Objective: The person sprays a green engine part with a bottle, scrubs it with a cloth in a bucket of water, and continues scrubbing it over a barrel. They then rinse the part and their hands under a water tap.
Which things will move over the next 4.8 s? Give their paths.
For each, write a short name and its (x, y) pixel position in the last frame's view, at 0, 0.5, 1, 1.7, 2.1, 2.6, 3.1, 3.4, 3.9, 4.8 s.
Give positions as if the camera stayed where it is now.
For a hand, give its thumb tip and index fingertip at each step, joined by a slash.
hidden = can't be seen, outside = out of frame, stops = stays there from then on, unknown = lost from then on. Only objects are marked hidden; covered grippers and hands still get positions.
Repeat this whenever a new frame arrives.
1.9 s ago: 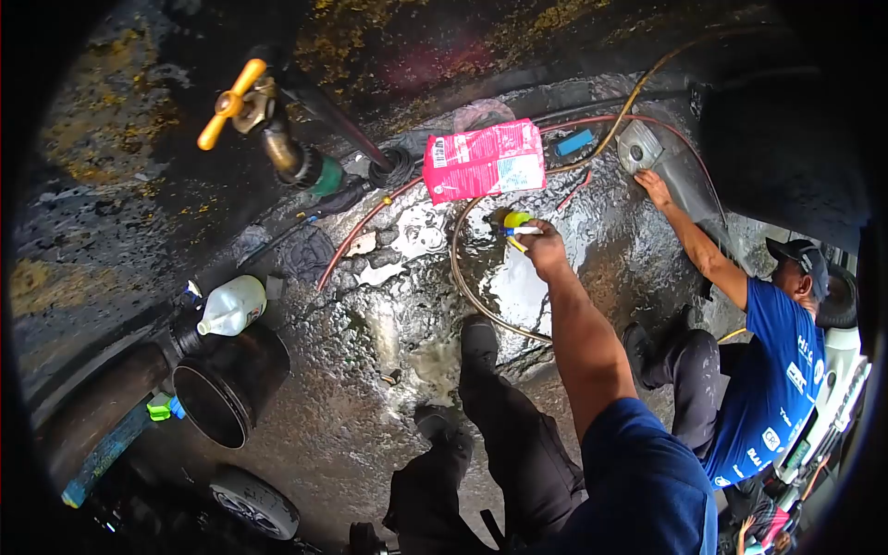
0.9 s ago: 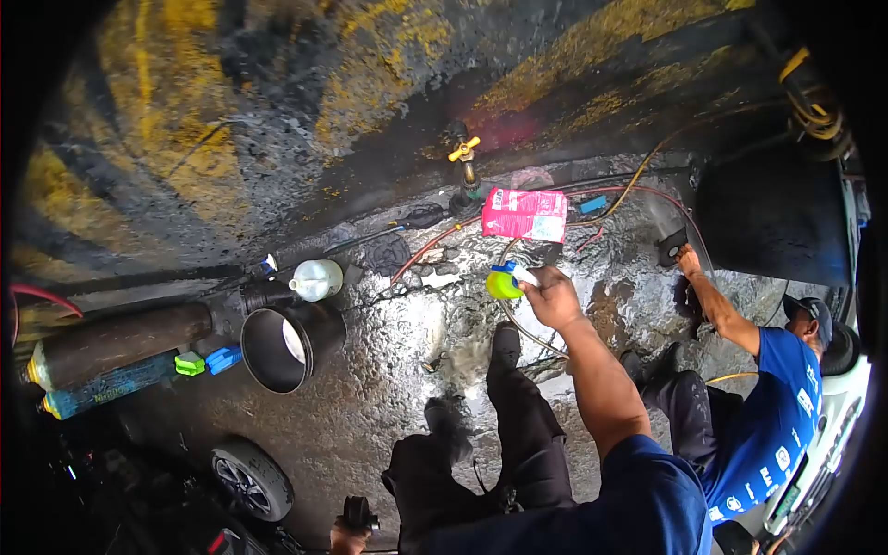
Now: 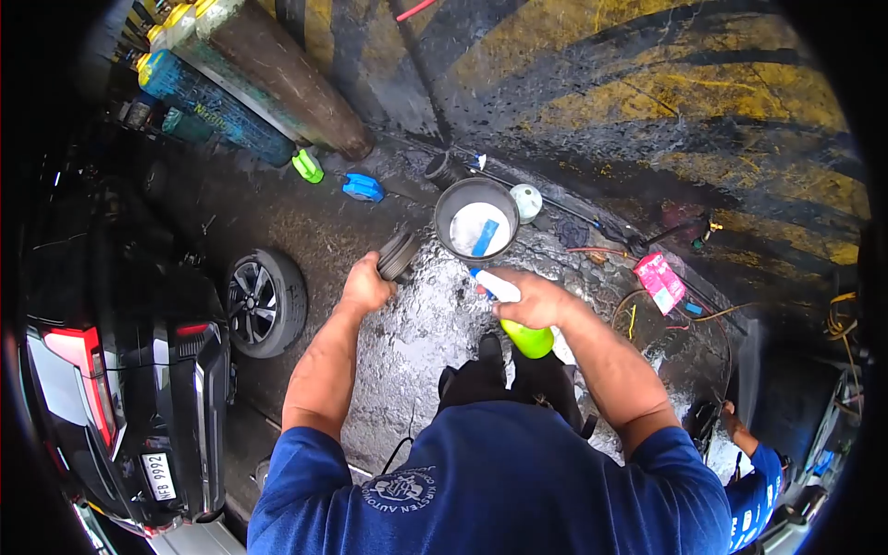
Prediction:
lime green spray bottle: (523, 327) (495, 235) (474, 211) (426, 187) (428, 184) (428, 194) (423, 193) (421, 196) (436, 200) (425, 211)
round green-stained metal engine pulley: (398, 254) (403, 156) (382, 141) (361, 131) (360, 146) (356, 148) (359, 153) (362, 155) (363, 155) (369, 170)
left hand: (392, 283)/(382, 265) (403, 169)/(398, 161) (368, 137)/(375, 132) (356, 143)/(355, 134) (344, 166)/(351, 150) (334, 164)/(348, 156) (335, 166)/(349, 162) (341, 168)/(351, 164) (340, 167)/(350, 164) (345, 157)/(356, 159)
right hand: (502, 307)/(489, 283) (467, 205)/(456, 184) (440, 176)/(434, 163) (395, 155)/(391, 145) (394, 155)/(394, 149) (391, 162)/(392, 159) (386, 164)/(389, 162) (384, 162)/(385, 159) (399, 176)/(398, 173) (393, 195)/(387, 175)

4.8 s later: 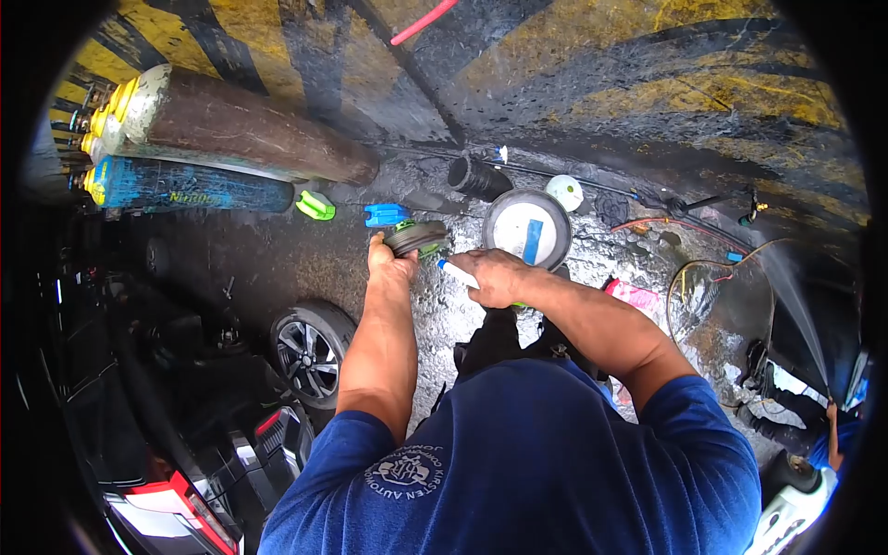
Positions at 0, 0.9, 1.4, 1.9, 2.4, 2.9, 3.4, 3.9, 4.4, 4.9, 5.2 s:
lime green spray bottle: (508, 293) (502, 294) (525, 296) (535, 292) (567, 289) (596, 266) (581, 254) stops
round green-stained metal engine pulley: (415, 239) (420, 239) (439, 234) (461, 234) (488, 244) (459, 260) (432, 296) (436, 286) (430, 292) (431, 290) (431, 281)
blue scrubbing cloth: (531, 241) (531, 241) (531, 241) (531, 241) (531, 241) (531, 241) (531, 241) (531, 243) (525, 273) (522, 270) (510, 255)
left hand: (381, 232)/(394, 229) (400, 227)/(409, 222) (410, 218)/(422, 215) (456, 259)/(449, 235) (482, 269)/(477, 252) (461, 272)/(457, 262) (435, 307)/(430, 300) (439, 299)/(435, 291) (433, 304)/(429, 298) (433, 303)/(430, 295) (436, 296)/(432, 285)
right hand: (472, 291)/(455, 264) (465, 279)/(452, 255) (495, 271)/(487, 250) (502, 266)/(492, 247) (552, 264)/(552, 244) (597, 266)/(605, 270) (587, 242)/(603, 241) (520, 243)/(531, 227) (514, 266)/(520, 264) (515, 263)/(516, 261) (513, 256)/(508, 249)

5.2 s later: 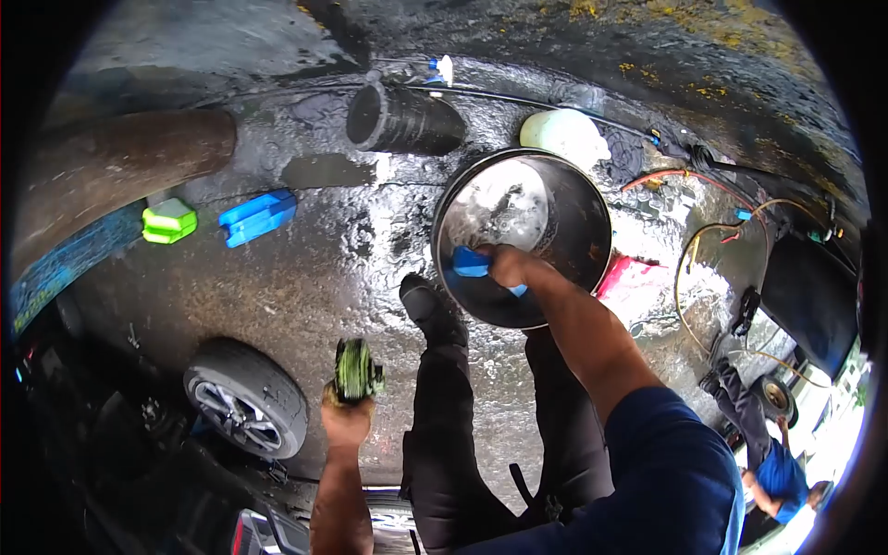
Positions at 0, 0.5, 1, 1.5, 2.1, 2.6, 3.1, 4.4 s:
round green-stained metal engine pulley: (355, 370) (341, 400) outside hidden hidden hidden hidden hidden
blue scrubbing cloth: (483, 266) (521, 244) hidden hidden hidden hidden hidden hidden
left hand: (372, 398)/(358, 380) (364, 444)/(345, 421) outside unknown
right hand: (492, 272)/(477, 252) (516, 229)/(518, 237) unknown

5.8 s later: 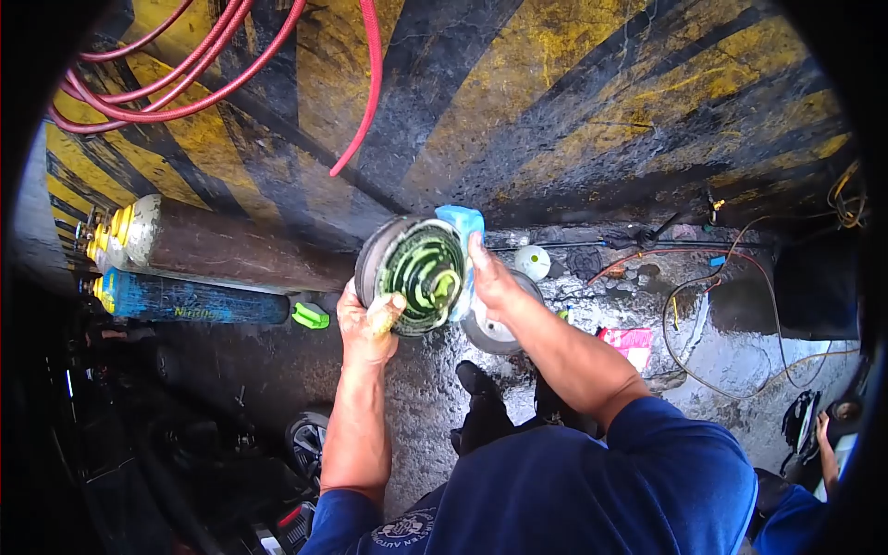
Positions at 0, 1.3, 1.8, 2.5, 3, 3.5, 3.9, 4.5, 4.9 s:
round green-stained metal engine pulley: (412, 275) (449, 299) (451, 316) (442, 295) (448, 294) (434, 293) (437, 300) (435, 297) (398, 292)
blue scrubbing cloth: (463, 233) (440, 220) (410, 304) (417, 225) (501, 275) (418, 243) (413, 263) (401, 252) (430, 305)
left hand: (401, 300)/(391, 269) (433, 322)/(424, 292) (449, 318)/(432, 294) (432, 322)/(417, 282) (425, 311)/(424, 287) (368, 279)/(409, 258) (372, 286)/(406, 267) (395, 283)/(409, 269) (351, 291)/(379, 270)
right hand: (473, 230)/(433, 234) (453, 252)/(449, 250) (425, 302)/(405, 273) (438, 274)/(419, 246) (495, 285)/(488, 278) (443, 267)/(417, 231) (444, 267)/(416, 250) (424, 270)/(428, 259) (452, 314)/(439, 292)

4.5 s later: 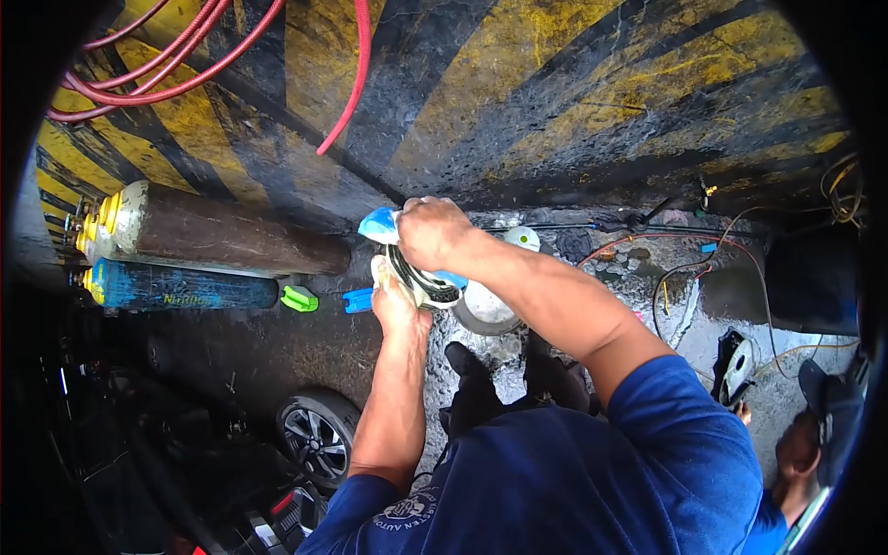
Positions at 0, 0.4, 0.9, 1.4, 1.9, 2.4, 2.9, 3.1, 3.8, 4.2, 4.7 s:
round green-stained metal engine pulley: (422, 273) (385, 269) (356, 307) (356, 298) (363, 321) (331, 312) (349, 307) (359, 323) (341, 324) hidden hidden
blue scrubbing cloth: (387, 228) (418, 282) (332, 297) (414, 290) (449, 303) (383, 303) (395, 281) (407, 294) (374, 291) (362, 338) (387, 363)
left hand: (382, 259)/(396, 246) (337, 268)/(366, 246) (308, 281)/(339, 272) (324, 277)/(350, 270) (353, 349)/(351, 334) (319, 354)/(323, 330) (319, 303)/(332, 293) (318, 299)/(354, 300) (332, 308)/(361, 298) unknown
right hand: (411, 246)/(415, 235) (440, 291)/(426, 269) (351, 294)/(328, 282) (406, 314)/(408, 308) (452, 298)/(448, 297) (369, 312)/(366, 299) (375, 308)/(381, 283) (391, 321)/(397, 306) (369, 314)/(367, 282) (369, 356)/(358, 332) (388, 371)/(387, 366)

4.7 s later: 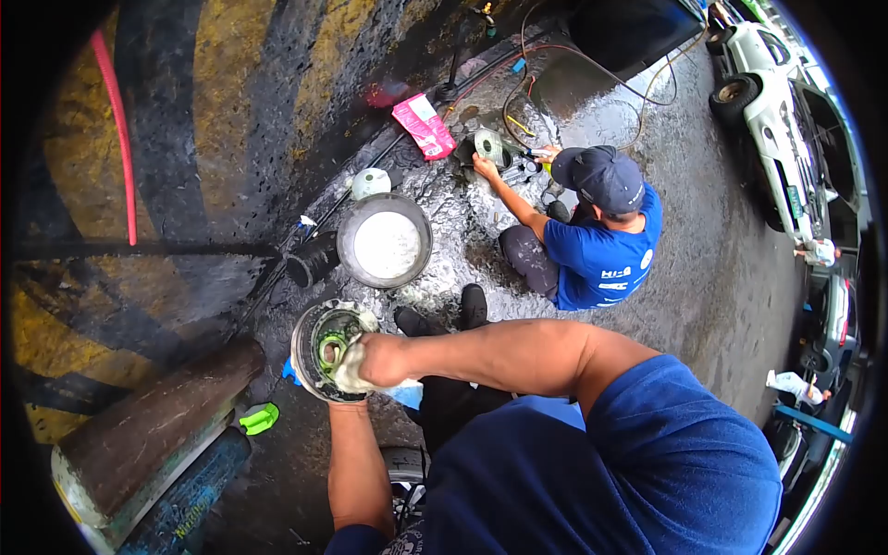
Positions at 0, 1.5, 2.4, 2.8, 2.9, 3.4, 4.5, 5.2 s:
round green-stained metal engine pulley: hidden (667, 359) (762, 264) (772, 191) (770, 174) (738, 89) (705, 2) outside
blue scrubbing cloth: (366, 372) (649, 381) (754, 274) (765, 200) (767, 184) (739, 102) (701, 10) (694, 2)
right hand: (374, 376)/(368, 375) (652, 370)/(646, 360) (754, 274)/(752, 269) (766, 205)/(764, 198) (766, 183)/(764, 178) (737, 100)/(734, 94) (698, 3)/outside (699, 9)/(694, 4)

